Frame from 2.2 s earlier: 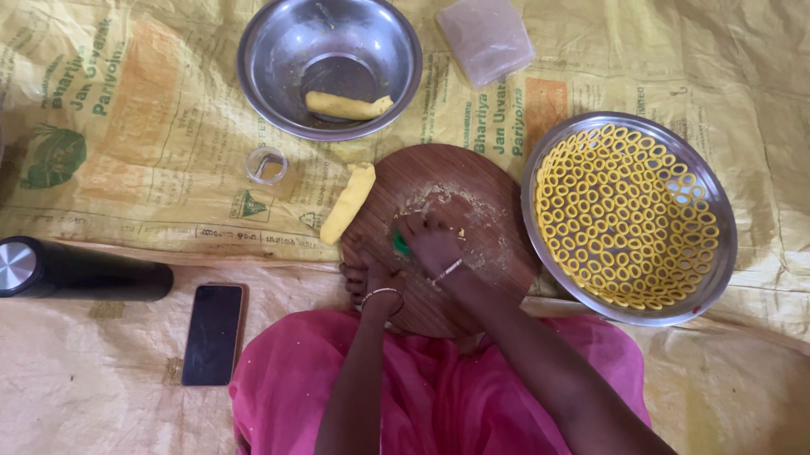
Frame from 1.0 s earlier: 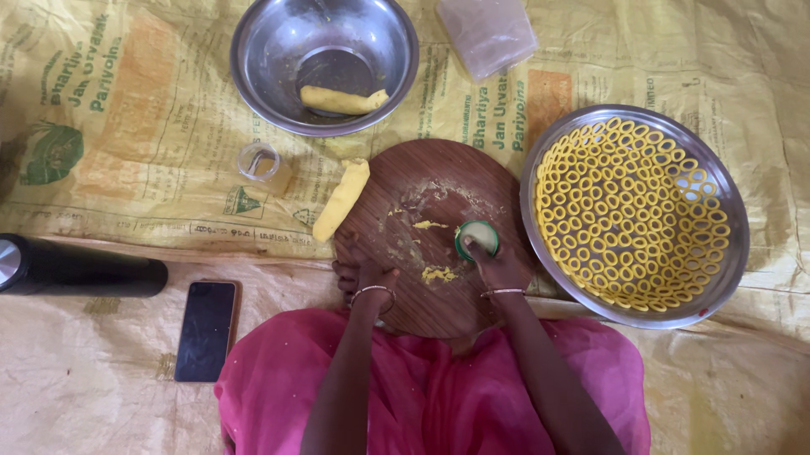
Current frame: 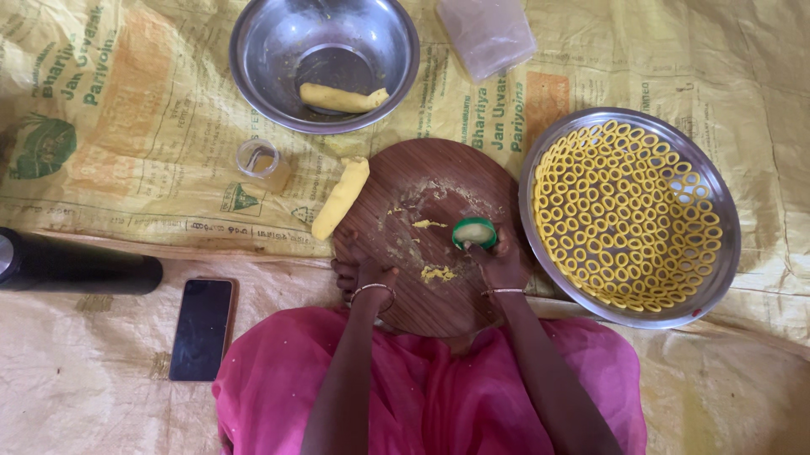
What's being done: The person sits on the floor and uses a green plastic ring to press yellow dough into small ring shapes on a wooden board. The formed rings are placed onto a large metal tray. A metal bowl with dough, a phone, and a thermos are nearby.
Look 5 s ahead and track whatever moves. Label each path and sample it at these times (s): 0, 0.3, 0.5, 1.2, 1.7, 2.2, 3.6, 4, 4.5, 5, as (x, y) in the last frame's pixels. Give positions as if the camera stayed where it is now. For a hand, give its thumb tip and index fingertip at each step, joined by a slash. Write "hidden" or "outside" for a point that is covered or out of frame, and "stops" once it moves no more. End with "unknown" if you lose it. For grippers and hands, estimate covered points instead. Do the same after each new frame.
green plastic ring-shaped lid: (475, 234) (476, 231) (481, 229) (486, 236) (456, 261) (450, 261) (460, 233) (454, 241) (438, 270) (457, 251)
left hand: (399, 271)/(374, 247) (396, 271)/(377, 258) (397, 270)/(380, 256) (396, 269)/(375, 253) (395, 271)/(349, 235) (398, 270)/(350, 233) (401, 269)/(383, 263) (402, 270)/(389, 267) stops
right hand: (466, 242)/(478, 229) (484, 235)/(480, 225) (473, 241)/(484, 218) (488, 249)/(494, 231) (467, 268)/(465, 247) (454, 283)/(454, 255) (464, 251)/(465, 223) (464, 258)/(458, 239) (459, 267)/(451, 253) (472, 267)/(466, 248)

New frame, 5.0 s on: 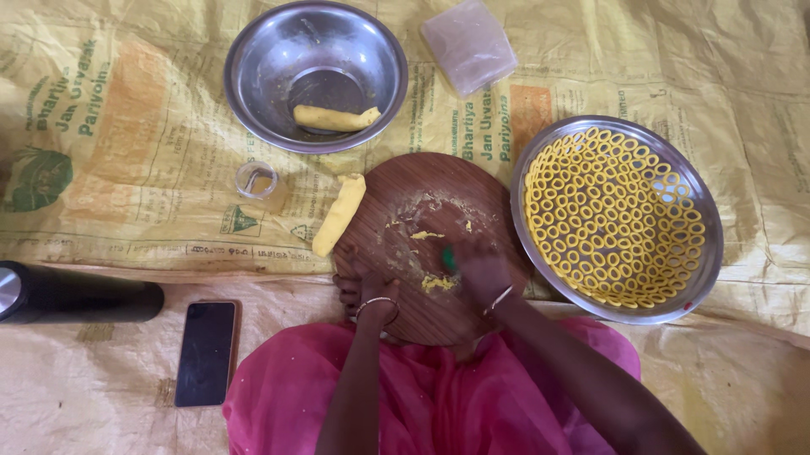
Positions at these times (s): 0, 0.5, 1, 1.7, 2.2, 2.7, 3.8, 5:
green plastic ring-shaped lid: (449, 259) (429, 273) (451, 220) (462, 232) (456, 217) (461, 238) (463, 183) (434, 195)
left hand: (397, 280)/(385, 282) (398, 278)/(385, 279) (397, 283)/(349, 257) (399, 286)/(348, 257) (397, 286)/(342, 256) (397, 285)/(359, 260) (399, 287)/(345, 257) (400, 286)/(346, 256)
right hand: (464, 274)/(457, 255) (449, 273)/(441, 253) (455, 233)/(460, 214) (476, 238)/(472, 222) (472, 219)/(462, 199) (472, 239)/(465, 225) (460, 202)/(468, 180) (444, 211)/(440, 190)

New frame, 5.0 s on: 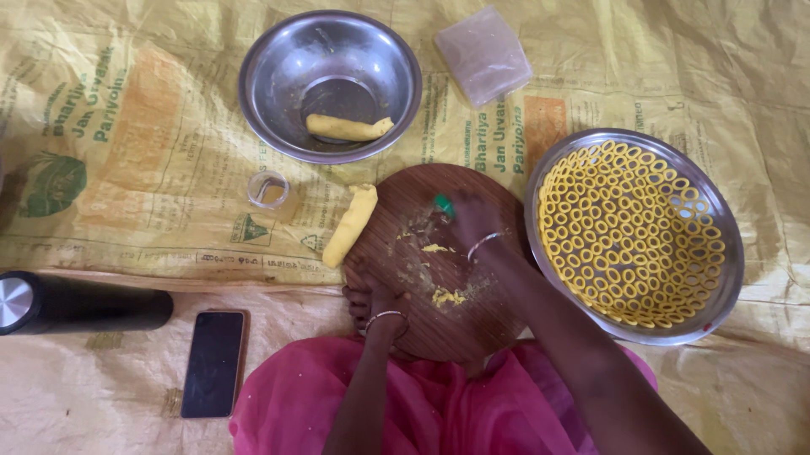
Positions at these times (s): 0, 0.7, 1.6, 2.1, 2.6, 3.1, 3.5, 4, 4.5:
green plastic ring-shaped lid: (444, 205) (440, 200) (432, 195) (407, 241) (414, 209) (430, 199) (403, 240) (397, 230) (394, 251)
right hand: (455, 221)/(451, 199) (448, 217)/(441, 192) (444, 207)/(440, 184) (425, 257)/(412, 227) (429, 220)/(422, 199) (434, 214)/(434, 192) (423, 251)/(406, 224) (413, 231)/(404, 214) (408, 252)/(402, 240)

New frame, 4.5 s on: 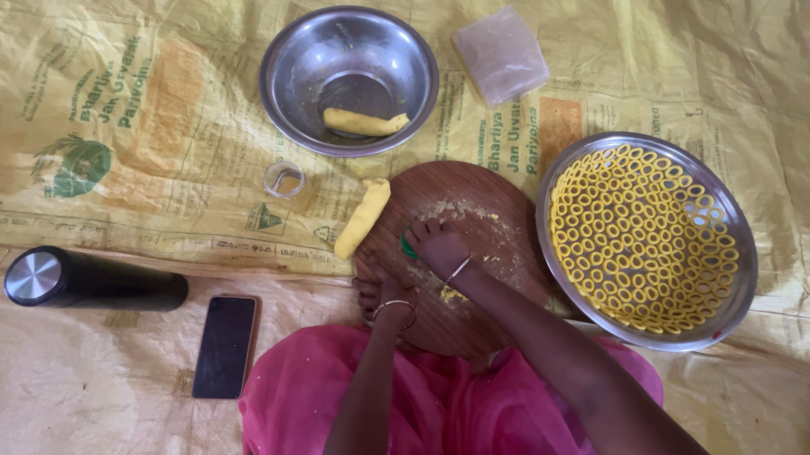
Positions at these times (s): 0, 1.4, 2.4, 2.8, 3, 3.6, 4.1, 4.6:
green plastic ring-shaped lid: (408, 245) (420, 268) (421, 246) (415, 256) (427, 233) (442, 250) (433, 222) (441, 220)
left hand: (419, 289)/(367, 255) (419, 287)/(369, 254) (418, 287)/(364, 254) (417, 289)/(366, 254) (418, 289)/(367, 253) (418, 285)/(402, 271) (414, 289)/(371, 256) (417, 293)/(369, 256)
right hand: (422, 246)/(415, 234) (433, 271)/(424, 247) (435, 254)/(422, 228) (435, 261)/(418, 236) (443, 242)/(429, 222) (449, 262)/(441, 235) (441, 232)/(434, 205) (444, 237)/(441, 206)

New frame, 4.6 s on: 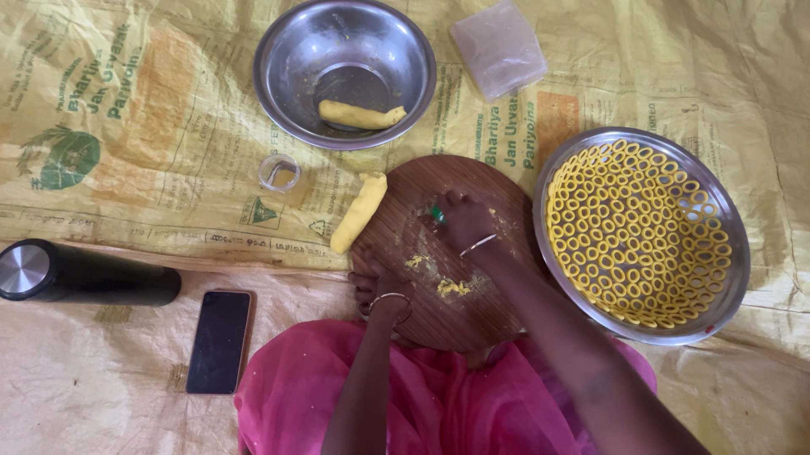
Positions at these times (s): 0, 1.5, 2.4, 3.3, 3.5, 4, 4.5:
green plastic ring-shaped lid: (437, 214) (415, 227) (419, 275) (425, 279) (418, 267) (425, 281) (476, 252)
left hand: (413, 288)/(364, 251) (414, 283)/(363, 248) (414, 283)/(362, 249) (415, 284)/(373, 250) (415, 286)/(379, 254) (411, 288)/(373, 261) (399, 290)/(365, 273)
right hand: (440, 231)/(437, 199) (435, 240)/(413, 214) (433, 270)/(415, 255) (434, 275)/(421, 259) (430, 264)/(418, 249) (439, 273)/(421, 255) (470, 259)/(468, 249)

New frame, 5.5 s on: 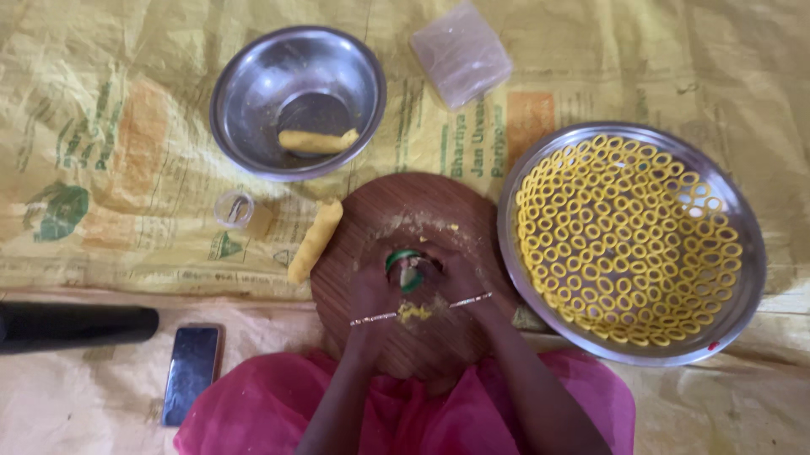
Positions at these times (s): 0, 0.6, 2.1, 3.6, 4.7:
green plastic ring-shaped lid: (408, 268) hidden (388, 254) (403, 261) (384, 249)
left hand: (402, 262)/(395, 253) (386, 269)/(380, 260) (379, 254)/(380, 242) (393, 264)/(391, 249) (375, 261)/(375, 237)
right hand: (420, 265)/(412, 247) (430, 258)/(419, 245) (430, 258)/(421, 248) (441, 250)/(433, 244) (446, 250)/(437, 244)

